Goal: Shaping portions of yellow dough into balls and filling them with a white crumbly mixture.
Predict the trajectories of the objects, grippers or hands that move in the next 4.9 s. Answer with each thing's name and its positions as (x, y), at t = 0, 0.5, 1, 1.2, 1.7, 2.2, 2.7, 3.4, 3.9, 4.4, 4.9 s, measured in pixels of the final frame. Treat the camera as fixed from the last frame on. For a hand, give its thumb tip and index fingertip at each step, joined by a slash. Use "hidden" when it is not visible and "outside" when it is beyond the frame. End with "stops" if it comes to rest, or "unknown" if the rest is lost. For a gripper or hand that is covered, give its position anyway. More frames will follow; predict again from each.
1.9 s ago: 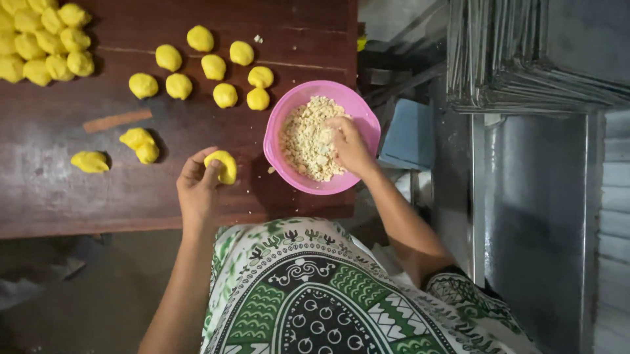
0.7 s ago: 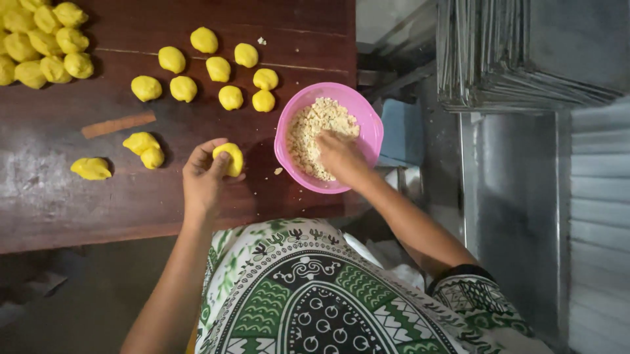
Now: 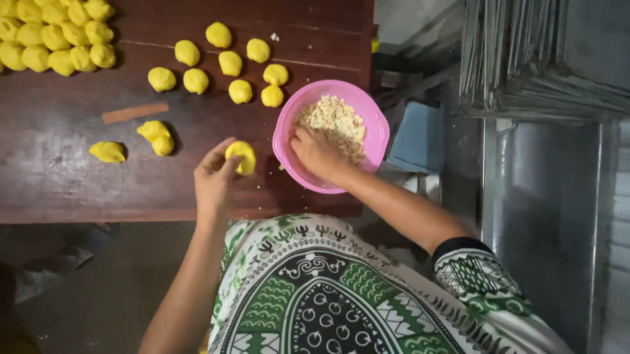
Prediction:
yellow dough portion: (241, 157) (280, 141) (317, 133) (317, 128) (333, 143) (342, 142) (237, 169) (189, 178) (215, 180) (173, 31) (172, 32)
yellow dough portion: (153, 130) (153, 130) (153, 130) (153, 130) (153, 130) (153, 130) (153, 130) (153, 130) (153, 130) (153, 130) (171, 146)
yellow dough portion: (162, 145) (162, 145) (162, 145) (162, 145) (162, 145) (162, 145) (162, 145) (162, 145) (162, 145) (162, 145) (188, 147)
left hand: (236, 155)/(234, 142) (275, 136)/(275, 127) (300, 127)/(310, 123) (310, 127)/(310, 113) (328, 143)/(329, 124) (336, 137)/(340, 127) (243, 178)/(234, 154) (202, 179)/(195, 168) (218, 179)/(222, 168) (177, 46)/(175, 40) (177, 143)/(165, 135)
right hand: (297, 149)/(296, 145) (310, 142)/(313, 142) (322, 132)/(319, 119) (329, 137)/(321, 115) (338, 142)/(337, 127) (348, 143)/(347, 133) (256, 171)/(248, 154) (212, 178)/(212, 173) (262, 192)/(255, 186) (350, 192)/(345, 184) (214, 175)/(212, 141)

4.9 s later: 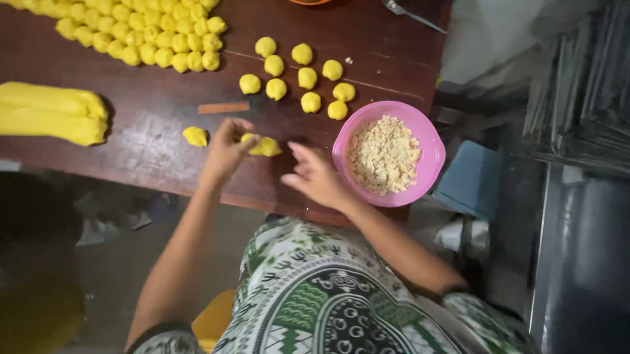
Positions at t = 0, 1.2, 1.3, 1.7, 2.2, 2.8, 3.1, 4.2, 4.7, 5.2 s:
yellow dough portion: (253, 144) (260, 164) (257, 158) (269, 150) (278, 160) (293, 163) (358, 151) (394, 164) (340, 163) (276, 171)
yellow dough portion: (270, 148) (325, 141) stops
left hand: (260, 142)/(252, 133) (308, 142)/(300, 111) (304, 137)/(296, 106) (300, 105)/(290, 76) (292, 153)/(288, 126) (301, 157)/(300, 149) (367, 147)/(372, 139) (417, 164)/(422, 149) (342, 177)/(348, 142) (243, 173)/(242, 163)
right hand: (290, 178)/(294, 148) (425, 185)/(426, 169) (430, 185)/(432, 169) (386, 166)/(391, 148) (380, 162)/(380, 157) (398, 160)/(396, 158) (396, 154)/(398, 145) (419, 173)/(428, 157) (358, 174)/(361, 155) (249, 182)/(248, 163)

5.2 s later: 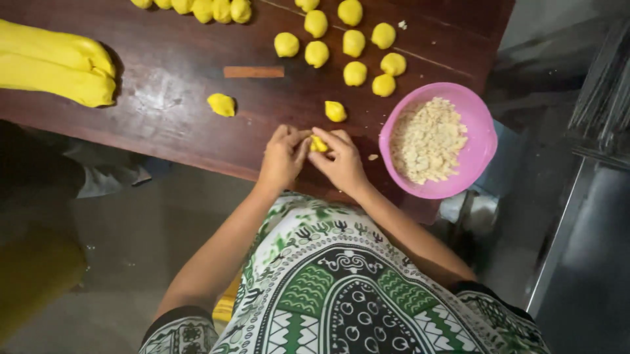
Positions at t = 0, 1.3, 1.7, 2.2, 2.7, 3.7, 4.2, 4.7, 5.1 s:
yellow dough portion: (317, 144) (320, 136) (324, 119) outside outside stops
yellow dough portion: (222, 104) (222, 104) (222, 104) (217, 97) (211, 88) (276, 118) (283, 129) (422, 100) (413, 111)
left hand: (309, 143)/(308, 132) (328, 141)/(326, 131) (330, 119)/(340, 103) outside (218, 83)/(209, 67) (305, 68)/(300, 38) (296, 120)/(289, 110) (429, 101)/(434, 95) (429, 108)/(433, 96)
right hand: (313, 153)/(314, 133) (341, 143)/(339, 135) (381, 149)/(377, 141) (416, 157)/(415, 147) (353, 113)/(347, 104) (418, 141)/(426, 107) (430, 131)/(429, 124) (442, 116)/(454, 93) (441, 113)/(442, 104)

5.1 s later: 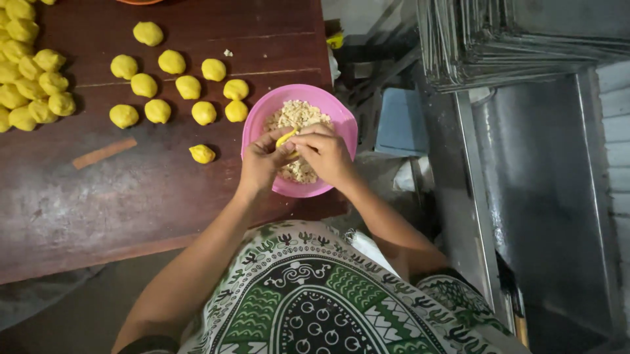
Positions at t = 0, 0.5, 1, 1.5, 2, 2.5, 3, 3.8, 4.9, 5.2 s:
yellow dough portion: (287, 144) (305, 142) (301, 143) (204, 182) (182, 193) (183, 194) (196, 182) (197, 30) stops
yellow dough portion: (202, 153) (202, 153) (202, 153) (202, 153) (202, 153) (202, 153) (202, 153) (195, 143) (180, 160) (183, 182)
left hand: (290, 142)/(291, 128) (303, 147)/(304, 124) (299, 140)/(302, 128) (200, 194)/(188, 173) (175, 207)/(153, 183) (170, 200)/(162, 190) (185, 188)/(186, 176) (193, 133)/(185, 120) (191, 154)/(177, 132) (183, 178)/(175, 170)
right hand: (299, 144)/(294, 137) (311, 149)/(308, 133) (313, 145)/(309, 131) (210, 186)/(200, 175) (185, 197)/(176, 185) (174, 197)/(177, 193) (236, 209)/(232, 204) (307, 150)/(305, 144) (315, 140)/(314, 139) (311, 144)/(309, 144)

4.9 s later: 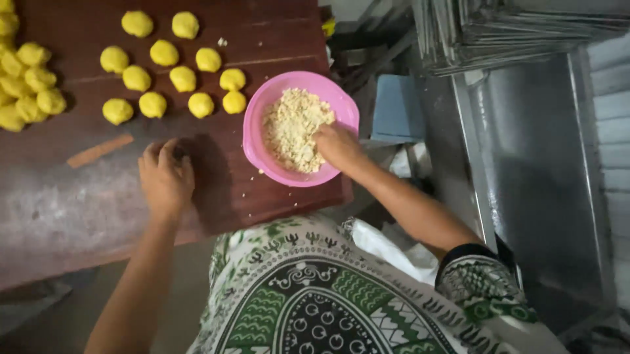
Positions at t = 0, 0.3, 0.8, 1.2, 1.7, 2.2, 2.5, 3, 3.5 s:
yellow dough portion: (178, 164) (181, 186) (292, 131) (304, 126) (295, 139) (273, 144) (225, 174) (214, 190) (210, 194)
left hand: (191, 160)/(177, 137) (183, 183)/(174, 175) (286, 126)/(292, 121) (308, 136)/(307, 115) (302, 143)/(299, 122) (272, 148)/(271, 131) (209, 189)/(204, 171) (188, 206)/(180, 186) (192, 208)/(179, 189)
right hand: (320, 143)/(318, 142) (315, 148)/(312, 147) (319, 136)/(319, 124) (317, 137)/(316, 119) (310, 140)/(305, 129) (285, 159)/(277, 137) (223, 181)/(216, 170) (194, 197)/(189, 193) (213, 201)/(202, 189)

